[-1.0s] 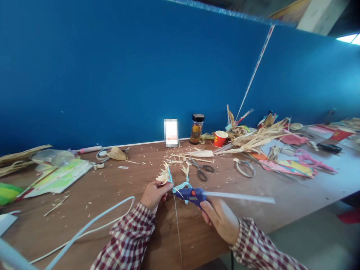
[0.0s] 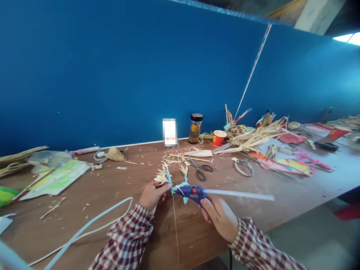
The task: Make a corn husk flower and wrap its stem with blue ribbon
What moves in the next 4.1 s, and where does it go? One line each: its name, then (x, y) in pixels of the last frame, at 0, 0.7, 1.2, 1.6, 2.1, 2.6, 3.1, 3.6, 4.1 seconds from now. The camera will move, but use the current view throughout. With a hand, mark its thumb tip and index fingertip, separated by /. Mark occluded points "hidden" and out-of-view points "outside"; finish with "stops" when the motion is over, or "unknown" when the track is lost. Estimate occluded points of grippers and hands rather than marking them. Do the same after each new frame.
blue hot glue gun: (195, 193) (251, 176) (258, 182) stops
small corn husk sprig: (184, 170) (184, 170) (184, 170) (185, 169) (190, 158) (180, 169) (175, 173) (175, 174) (180, 167)
light blue ribbon: (183, 184) (184, 185) (184, 185) (184, 186) (185, 184) (185, 190) (174, 188) (173, 188) (176, 186)
right hand: (204, 198)/(202, 212) (258, 189)/(258, 180) (222, 183)/(217, 181) (184, 175)/(188, 176) (193, 156)/(194, 156) (177, 176)/(178, 175) (173, 180)/(177, 181) (172, 182)/(176, 182) (176, 172)/(179, 174)

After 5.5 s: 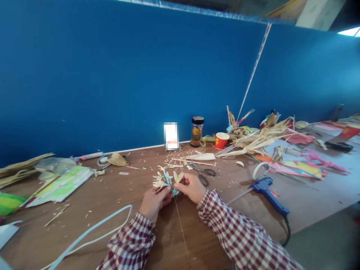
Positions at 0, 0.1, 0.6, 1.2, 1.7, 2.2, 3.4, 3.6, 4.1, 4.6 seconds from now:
right hand: (174, 185)/(176, 185) (174, 185)/(176, 185) (174, 186)/(176, 185) (174, 186)/(178, 186) (174, 187)/(178, 187) (175, 187)/(178, 187) (177, 188)/(174, 186) (177, 190)/(176, 186) (178, 189)/(178, 183) (173, 193)/(175, 201)

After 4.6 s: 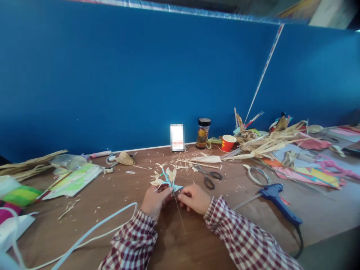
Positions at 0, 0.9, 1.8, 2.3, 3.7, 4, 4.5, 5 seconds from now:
light blue ribbon: (178, 188) (179, 186) (179, 184) (179, 185) (181, 183) (182, 182) stops
right hand: (179, 195)/(180, 203) (176, 196)/(177, 193) (176, 193)/(178, 192) (179, 188)/(178, 188) (181, 189)/(178, 188) (181, 189)/(178, 189) (181, 191)/(178, 192) (181, 189)/(178, 188)

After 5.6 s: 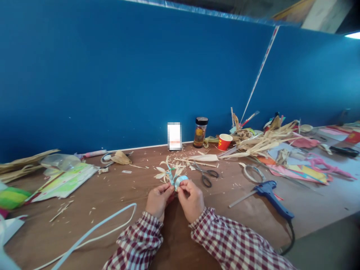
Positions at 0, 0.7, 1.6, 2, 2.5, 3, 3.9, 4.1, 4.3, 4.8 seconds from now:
corn husk flower on wire stem: (170, 176) (170, 175) (172, 177) (175, 178) (176, 178) (178, 180) (184, 187) stops
light blue ribbon: (181, 179) (182, 178) (189, 183) (190, 185) (192, 192) (194, 196) (200, 197) (203, 196) (205, 197) (203, 195)
left hand: (177, 187)/(175, 184) (177, 186)/(174, 184) (178, 188)/(176, 187) (180, 191)/(178, 189) (180, 191)/(177, 190) (181, 192)/(178, 191) (182, 207)/(186, 200) (185, 211)/(190, 203) (183, 212)/(190, 203) (181, 213)/(190, 203)
right hand: (179, 188)/(177, 187) (179, 186)/(180, 185) (191, 179)/(192, 179) (191, 183)/(191, 181) (194, 190)/(192, 189) (195, 194)/(194, 192) (201, 197)/(203, 186) (203, 197)/(207, 187) (206, 200)/(209, 187) (229, 187)/(220, 173)

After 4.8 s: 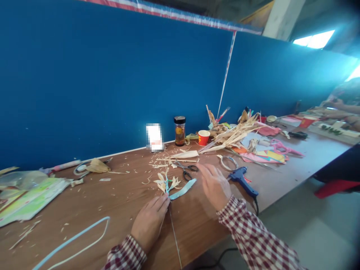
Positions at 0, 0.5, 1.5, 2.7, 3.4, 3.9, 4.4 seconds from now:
blue hot glue gun: (239, 175) (239, 175) (257, 159) (184, 191) (185, 188) (183, 194) (183, 191)
light blue ribbon: (183, 190) (184, 193) (184, 190) (172, 197) (173, 197) (170, 199) (170, 198)
right hand: (204, 179)/(195, 167) (198, 195)/(194, 193) (263, 174)/(262, 168) (191, 194)/(199, 212) (192, 192)/(192, 207) (190, 196)/(192, 211) (190, 195)/(196, 214)

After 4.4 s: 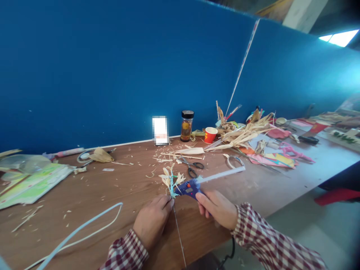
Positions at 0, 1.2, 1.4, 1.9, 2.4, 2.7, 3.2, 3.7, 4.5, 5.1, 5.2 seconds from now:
blue hot glue gun: (190, 188) (190, 191) (193, 188) (191, 187) (193, 189) (193, 190) (192, 186) (227, 179) (245, 168) stops
light blue ribbon: (175, 194) (174, 194) (175, 194) (175, 194) (176, 193) (176, 193) (175, 193) (188, 185) (188, 185) (180, 190) (178, 191)
right hand: (197, 193)/(202, 213) (199, 195)/(202, 212) (201, 194)/(203, 211) (200, 192)/(202, 208) (201, 193)/(203, 209) (201, 194)/(204, 212) (200, 191)/(202, 208) (233, 187)/(232, 174) (256, 178)/(251, 168) (180, 180)/(180, 181) (176, 180)/(177, 180)

